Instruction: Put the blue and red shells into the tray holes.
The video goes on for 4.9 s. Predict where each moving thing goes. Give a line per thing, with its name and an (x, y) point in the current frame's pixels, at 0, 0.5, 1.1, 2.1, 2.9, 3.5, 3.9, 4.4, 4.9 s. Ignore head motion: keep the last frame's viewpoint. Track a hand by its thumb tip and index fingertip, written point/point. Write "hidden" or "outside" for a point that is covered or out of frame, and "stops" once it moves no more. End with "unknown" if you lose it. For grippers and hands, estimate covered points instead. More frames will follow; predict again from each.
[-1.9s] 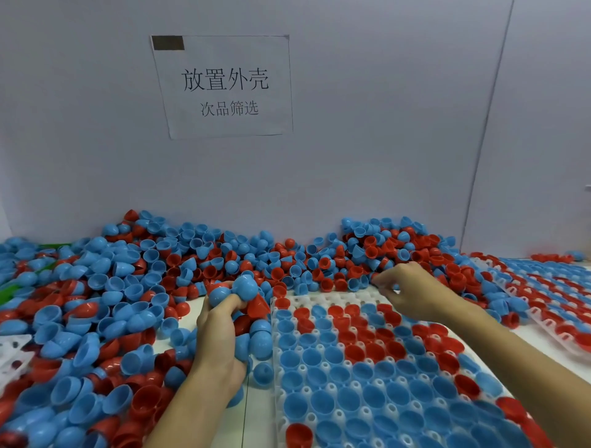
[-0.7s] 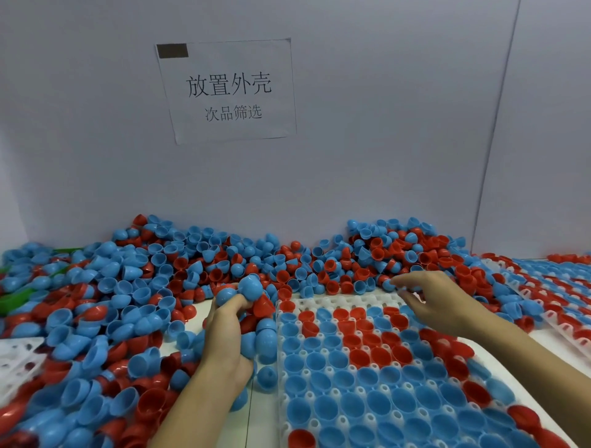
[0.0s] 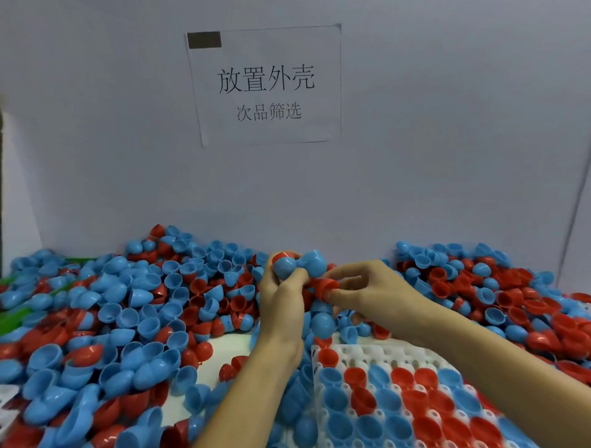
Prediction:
handful of blue and red shells: (309, 294) (279, 298) (277, 304) (285, 301) (282, 303) (297, 313) stops
red plastic shell: (325, 288) (335, 305) (231, 179) hidden hidden hidden hidden hidden hidden
blue plastic shell: hidden hidden hidden (308, 286) (126, 222) hidden hidden hidden hidden
left hand: (307, 270)/(310, 259) (277, 280)/(281, 273) (277, 286)/(280, 283) (288, 277)/(295, 275) (284, 280)/(291, 278) (308, 281)/(306, 267) (298, 287)/(297, 274) (302, 280)/(303, 269) (299, 273)/(303, 271)
right hand: (317, 288)/(313, 282) (342, 307)/(318, 313) (318, 239)/(298, 206) (313, 276)/(305, 292) (321, 263)/(295, 251) (311, 274)/(305, 275) (318, 282)/(311, 279) (302, 270)/(298, 283) (307, 263)/(299, 278)

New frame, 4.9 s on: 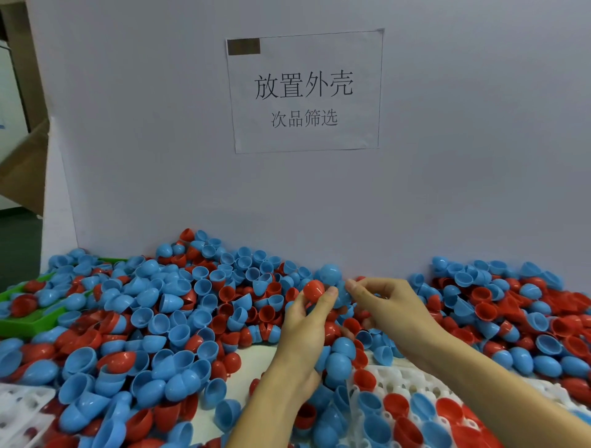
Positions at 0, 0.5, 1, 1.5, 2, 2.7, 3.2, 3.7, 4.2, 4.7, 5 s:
handful of blue and red shells: (331, 328) (336, 338) (335, 342) (337, 340) (341, 351) (344, 356) (320, 334) (320, 336) (320, 337) (322, 333) (355, 336)
blue plastic shell: (340, 294) (350, 306) (397, 373) (386, 374) (388, 381) stops
blue plastic shell: hidden hidden hidden hidden hidden (363, 287) (486, 224) hidden hidden hidden hidden
blue plastic shell: hidden hidden hidden hidden hidden hidden hidden hidden hidden (315, 307) (352, 302)
left hand: (336, 287)/(339, 285) (350, 295)/(356, 293) (340, 293)/(346, 299) (351, 294)/(351, 289) (359, 296)/(366, 296) (356, 290)/(376, 316) (306, 275)/(332, 297) (308, 276)/(336, 292) (306, 275)/(324, 293) (317, 271)/(330, 293) (356, 263)/(365, 289)
right hand: (345, 277)/(336, 292) (348, 301)/(340, 290) (399, 363)/(399, 366) (384, 368)/(398, 372) (345, 322)/(332, 282) (349, 289)/(333, 274) (501, 210)/(485, 217) (311, 285)/(308, 281) (352, 208)/(351, 202) (367, 280)/(355, 266) (535, 412)/(509, 398)

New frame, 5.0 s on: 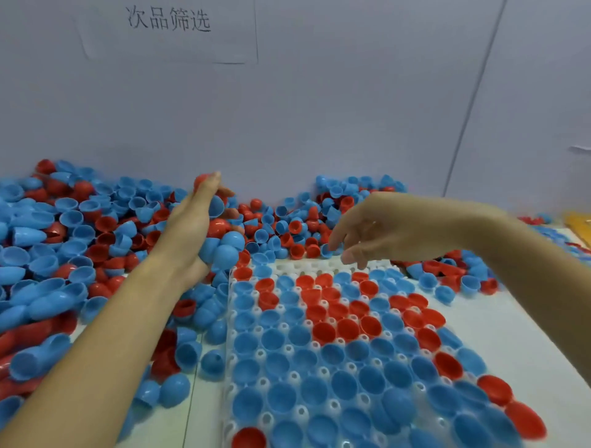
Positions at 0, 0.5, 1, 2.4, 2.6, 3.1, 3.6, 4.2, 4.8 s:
handful of blue and red shells: (220, 235) (224, 261) (229, 292) (227, 304) (228, 307) (227, 307) (227, 309) (258, 258) (189, 230)
blue plastic shell: (398, 406) (398, 406) (401, 399) (437, 417) (437, 414) (405, 435) (407, 438) hidden hidden
blue plastic shell: (215, 206) (219, 232) (224, 262) (221, 276) (223, 277) (221, 277) (221, 278) (264, 222) (295, 263)
right hand: (334, 259)/(324, 256) (406, 369)/(409, 366) (398, 411)/(367, 381) (419, 428)/(405, 419) (416, 424)/(399, 405) (392, 441)/(376, 425) (397, 434)/(368, 406) (238, 220)/(245, 225) (289, 266)/(280, 270)

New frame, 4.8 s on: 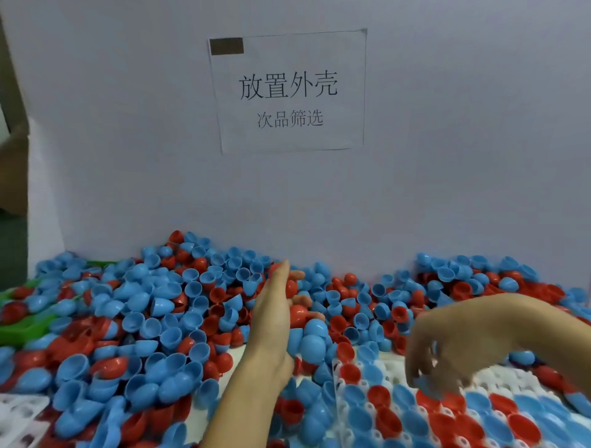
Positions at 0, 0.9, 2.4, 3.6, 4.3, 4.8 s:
handful of blue and red shells: (305, 325) (318, 353) (344, 365) (328, 334) (335, 350) (326, 352)
red plastic shell: hidden (325, 282) (382, 319) hidden hidden hidden
blue plastic shell: hidden hidden hidden (338, 323) (362, 293) (318, 248)
left hand: (290, 259)/(309, 277) (318, 267)/(345, 288) (376, 309)/(377, 288) (320, 284)/(330, 274) (353, 288)/(358, 292) (332, 294)/(343, 295)
right hand: (420, 388)/(403, 386) (314, 289)/(302, 273) (378, 318)/(369, 314) (332, 317)/(334, 309) (360, 271)/(346, 283) (341, 268)/(337, 232)

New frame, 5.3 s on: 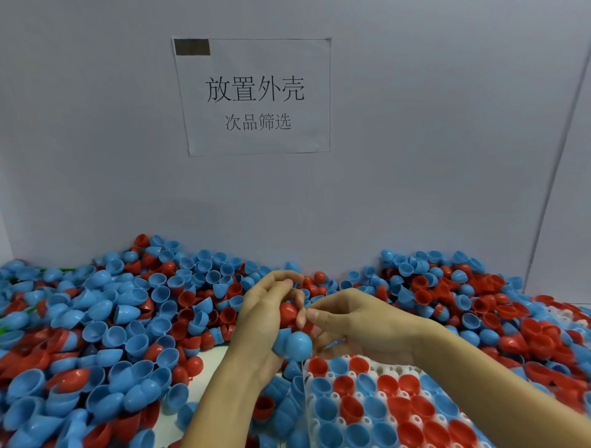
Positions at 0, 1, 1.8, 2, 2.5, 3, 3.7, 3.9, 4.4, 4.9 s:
handful of blue and red shells: (294, 333) (295, 345) hidden hidden hidden hidden hidden hidden hidden hidden
red plastic shells: (305, 323) (325, 288) (325, 283) (326, 282) (330, 280) (363, 341) (351, 347) stops
red plastic shell: (287, 313) (313, 300) (315, 293) (298, 283) (298, 283) (297, 287) (297, 292) (328, 222) hidden hidden
blue plastic shell: hidden hidden hidden (282, 339) (280, 340) (276, 333) (271, 324) (270, 321) (265, 296) (252, 238)
left hand: (291, 279)/(305, 278) (314, 285)/(315, 282) (311, 283)/(316, 275) (289, 275)/(308, 279) (294, 276)/(313, 274) (295, 322)/(284, 336) (296, 276)/(301, 307) (257, 265)/(284, 271) (270, 281)/(259, 281) (237, 278)/(241, 284)
right hand: (304, 312)/(294, 328) (327, 281)/(318, 279) (320, 296)/(326, 264) (330, 290)/(326, 267) (335, 293)/(326, 266) (368, 361)/(350, 341) (284, 307)/(278, 299) (318, 229)/(320, 207) (251, 315)/(242, 283) (270, 270)/(281, 217)

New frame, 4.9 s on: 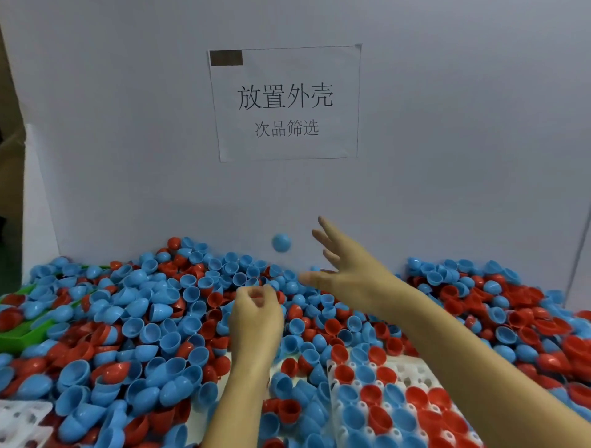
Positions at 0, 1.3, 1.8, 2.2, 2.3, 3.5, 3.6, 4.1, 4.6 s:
handful of blue and red shells: hidden hidden hidden (310, 284) (308, 286) (279, 306) (292, 303) (342, 302) (324, 294)
red plastic shell: hidden hidden hidden hidden hidden (309, 310) (322, 307) (386, 310) (386, 287)
left hand: (266, 282)/(269, 288) (341, 322)/(324, 278) (332, 322)/(326, 285) (320, 290)/(314, 275) (320, 276)/(306, 270) (283, 280)/(270, 268) (296, 276)/(285, 266) (354, 274)/(345, 265) (323, 259)/(313, 253)
right hand: (300, 275)/(310, 223) (516, 283)/(467, 254) (509, 287)/(460, 257) (524, 284)/(476, 250) (516, 284)/(473, 252) (452, 267)/(440, 262) (447, 261)/(431, 258) (383, 306)/(377, 295) (392, 278)/(377, 250)

